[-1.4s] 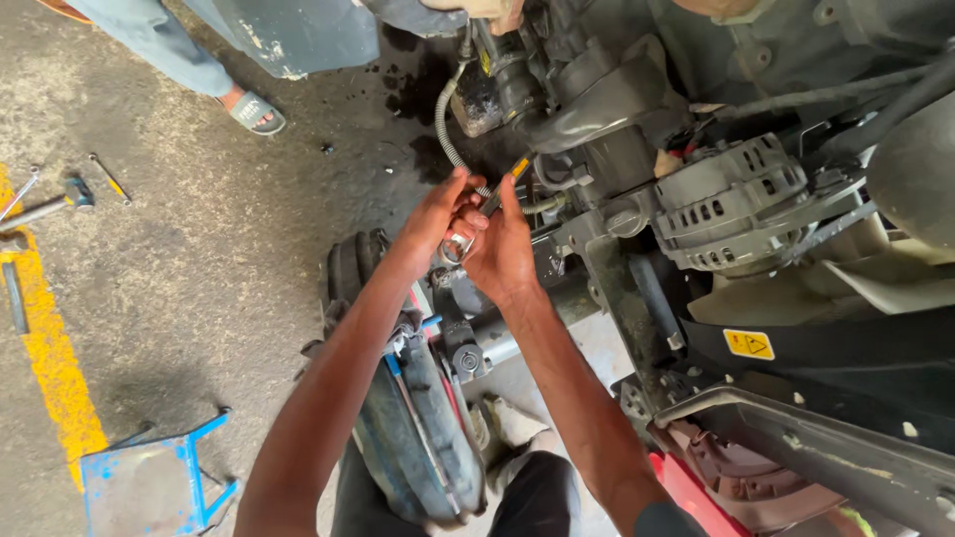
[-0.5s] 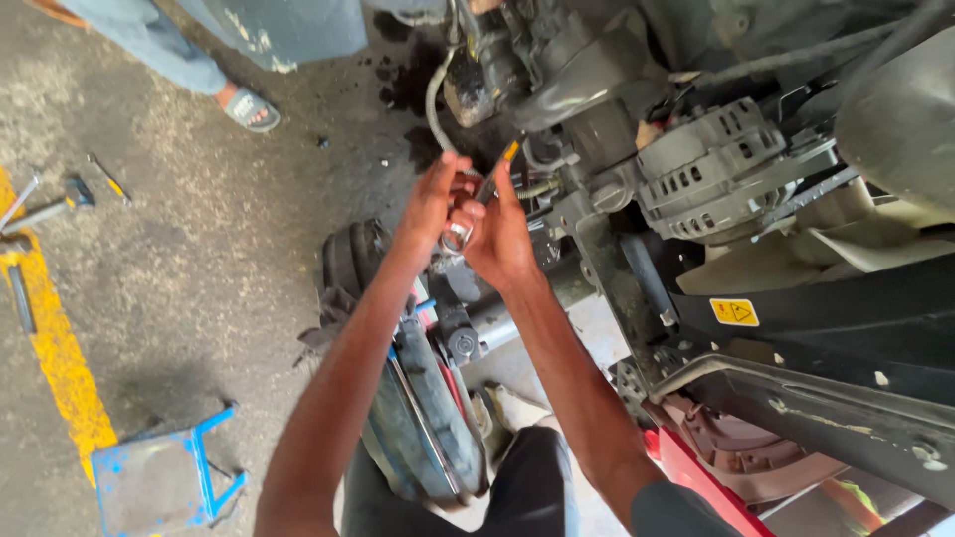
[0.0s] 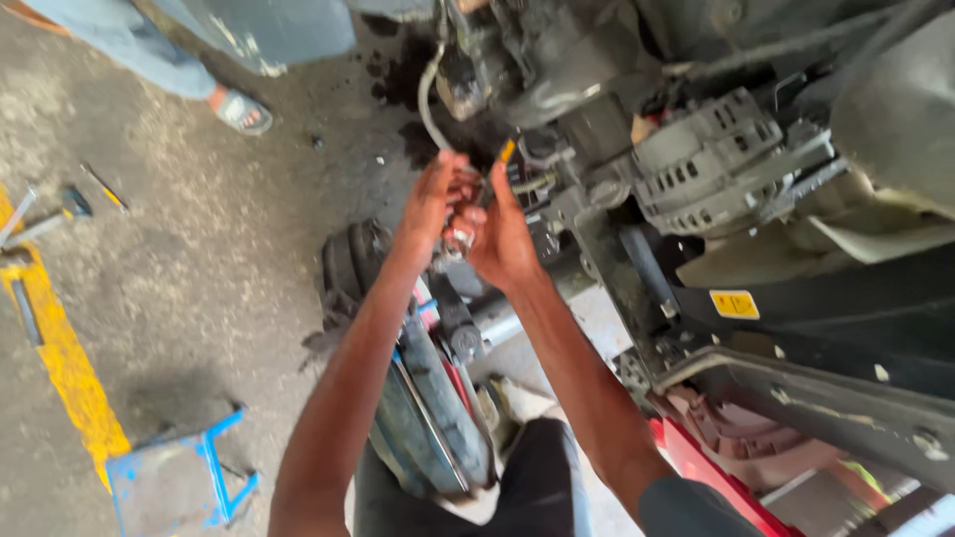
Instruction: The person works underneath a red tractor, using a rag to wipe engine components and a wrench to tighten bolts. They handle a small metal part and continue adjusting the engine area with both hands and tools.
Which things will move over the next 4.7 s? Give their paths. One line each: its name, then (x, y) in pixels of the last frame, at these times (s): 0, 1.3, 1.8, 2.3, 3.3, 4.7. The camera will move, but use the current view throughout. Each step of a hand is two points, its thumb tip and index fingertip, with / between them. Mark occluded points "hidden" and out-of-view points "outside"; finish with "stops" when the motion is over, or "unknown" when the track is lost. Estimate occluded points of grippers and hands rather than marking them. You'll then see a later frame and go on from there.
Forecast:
ring wrench with yellow band: (485, 191) (261, 320) (191, 301) (109, 279) stops
grey rag: (328, 331) (22, 491) (246, 252) hidden hidden hidden
left hand: (439, 161)/(462, 168) (170, 418)/(192, 409) (357, 320)/(360, 293) (481, 193)/(488, 161) (537, 109)/(534, 112) (544, 104)/(542, 107)
right hand: (504, 171)/(464, 191) (322, 343)/(324, 346) (376, 308)/(364, 296) (530, 178)/(539, 167) (553, 151)/(542, 132) (540, 142)/(533, 135)

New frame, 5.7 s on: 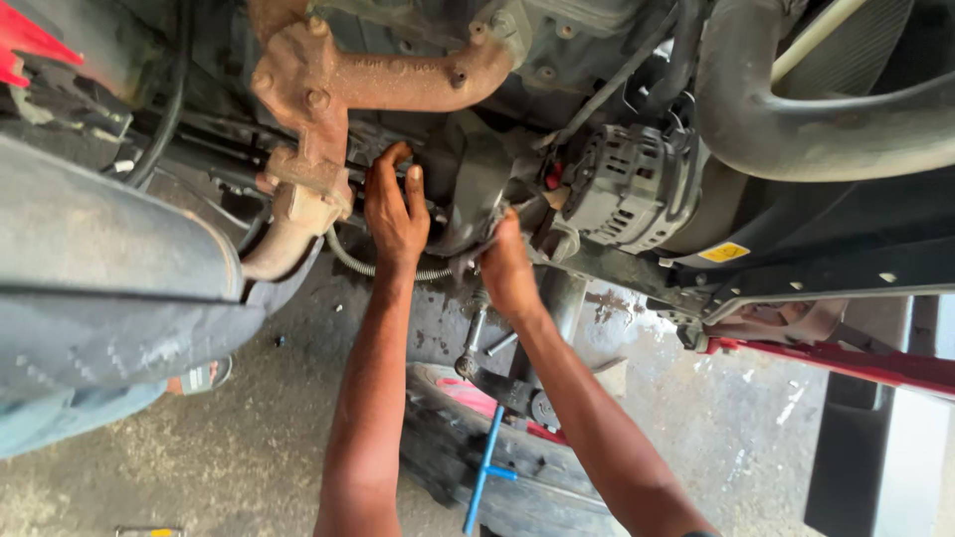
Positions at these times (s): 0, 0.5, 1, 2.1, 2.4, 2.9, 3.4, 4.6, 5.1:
grey rag: (473, 258) (414, 175) (430, 245) (474, 268) (468, 274) (498, 287) hidden (436, 258) (433, 258)
left hand: (415, 167)/(402, 147) (370, 162)/(365, 132) (404, 304)/(409, 285) (496, 244)/(490, 232) (485, 239)/(471, 227) (501, 273)/(475, 258) (473, 233)/(467, 223) (482, 186)/(458, 176) (485, 185)/(463, 175)
right hand: (515, 213)/(482, 192) (418, 243)/(408, 215) (444, 304)/(438, 293) (436, 183)/(425, 177) (439, 190)/(429, 183) (434, 195)/(423, 191) (433, 201)/(422, 195) (440, 191)/(430, 179) (443, 190)/(435, 176)

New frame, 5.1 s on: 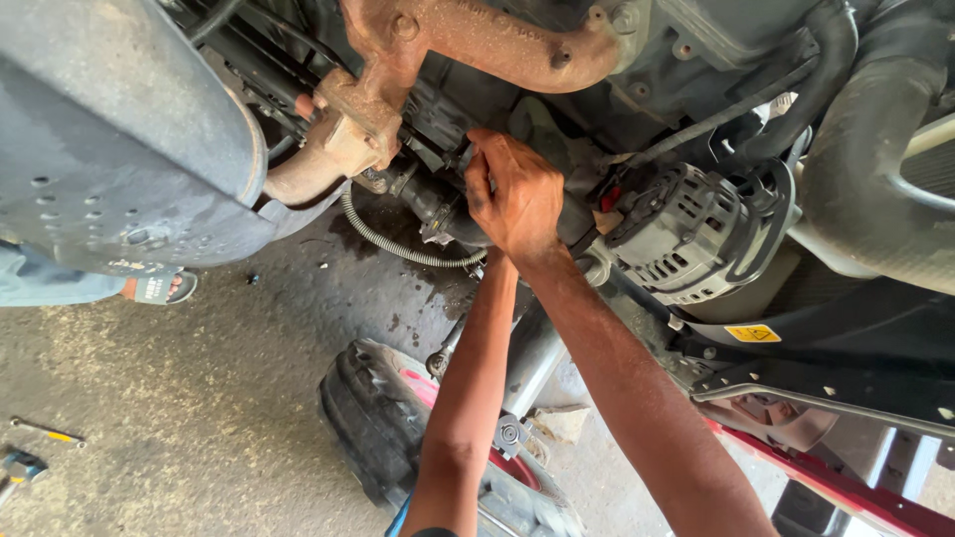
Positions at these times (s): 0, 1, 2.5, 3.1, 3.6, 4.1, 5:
grey rag: (436, 233) (392, 268) (310, 219) (398, 81) (405, 217) (143, 404) outside
left hand: (515, 183)/(497, 165) (431, 269)/(409, 245) (246, 211)/(245, 162) outside (342, 182)/(359, 154) (59, 342)/(67, 329) outside
right hand: (480, 153)/(478, 134) (486, 149)/(483, 133) (495, 46)/(505, 20) (482, 80)/(501, 68) (450, 57)/(475, 51) (291, 259)/(241, 258) unknown

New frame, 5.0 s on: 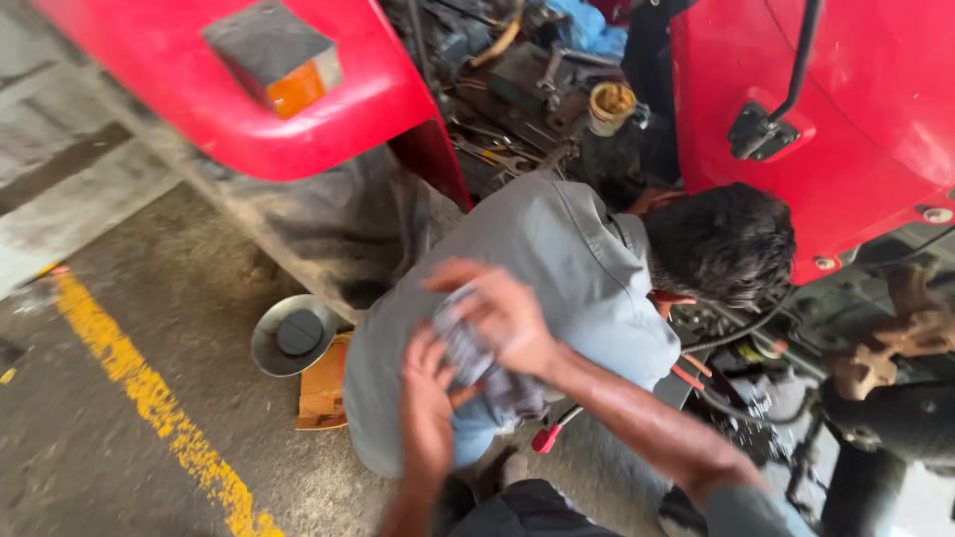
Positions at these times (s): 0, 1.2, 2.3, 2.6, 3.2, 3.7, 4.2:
grey rag: (480, 351) hidden (728, 498) (751, 436) (791, 328) stops
small metal clamp: hidden hidden (830, 535) (895, 531) (914, 379) (889, 348) (886, 351)
left hand: (421, 364)/(446, 330) (526, 231)/(525, 223) (774, 444)/(756, 437) (823, 392)/(826, 373) (907, 360)/(897, 349) (915, 326)/(915, 329) (898, 331)/(899, 334)
right hand: (470, 307)/(445, 274) (521, 169)/(521, 166) outside outside (941, 400)/(908, 381) (896, 356)/(872, 370) (909, 365)/(893, 366)

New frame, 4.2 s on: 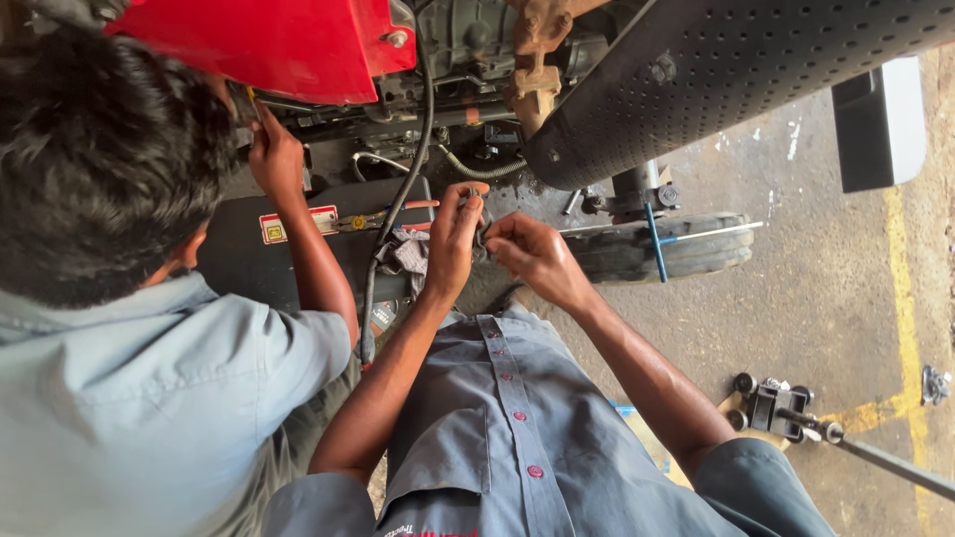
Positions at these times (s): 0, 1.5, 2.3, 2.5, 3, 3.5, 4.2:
small metal clamp: (480, 231) (589, 256) (582, 327) (594, 324) (615, 308) (614, 289) (610, 295)
left hand: (477, 199)/(486, 190) (577, 222)/(593, 224) (578, 312)/(594, 288) (595, 318)/(602, 285) (617, 293)/(628, 270) (611, 285)/(622, 271) (621, 277)/(610, 290)
right hand: (494, 242)/(491, 243) (602, 274)/(605, 270) (602, 310)/(606, 306) (604, 312)/(608, 309) (623, 295)/(629, 292) (629, 290)/(618, 288) (617, 292)/(628, 292)

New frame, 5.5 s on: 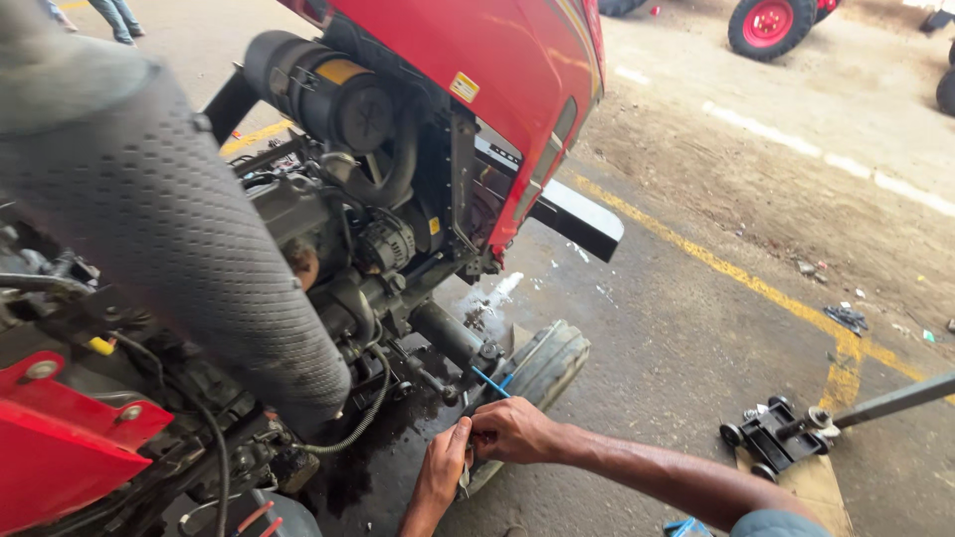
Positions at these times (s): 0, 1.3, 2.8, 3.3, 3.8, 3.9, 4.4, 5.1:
small metal clamp: (470, 447) (478, 419) (491, 409) (497, 394) (498, 377) (501, 382) (527, 399) (508, 426)
left hand: (461, 419)/(471, 448) (471, 417)/(483, 415) (478, 408)/(489, 403) (496, 404)/(487, 392) (493, 385)/(489, 364) (499, 389)/(495, 367) (532, 408)/(516, 380) (503, 425)/(499, 410)
right hand: (478, 451)/(487, 439) (483, 429)/(490, 437) (495, 415)/(489, 397) (510, 386)/(501, 387) (512, 374)/(504, 366) (511, 377)/(508, 366) (530, 383)/(527, 385) (511, 412)/(523, 413)

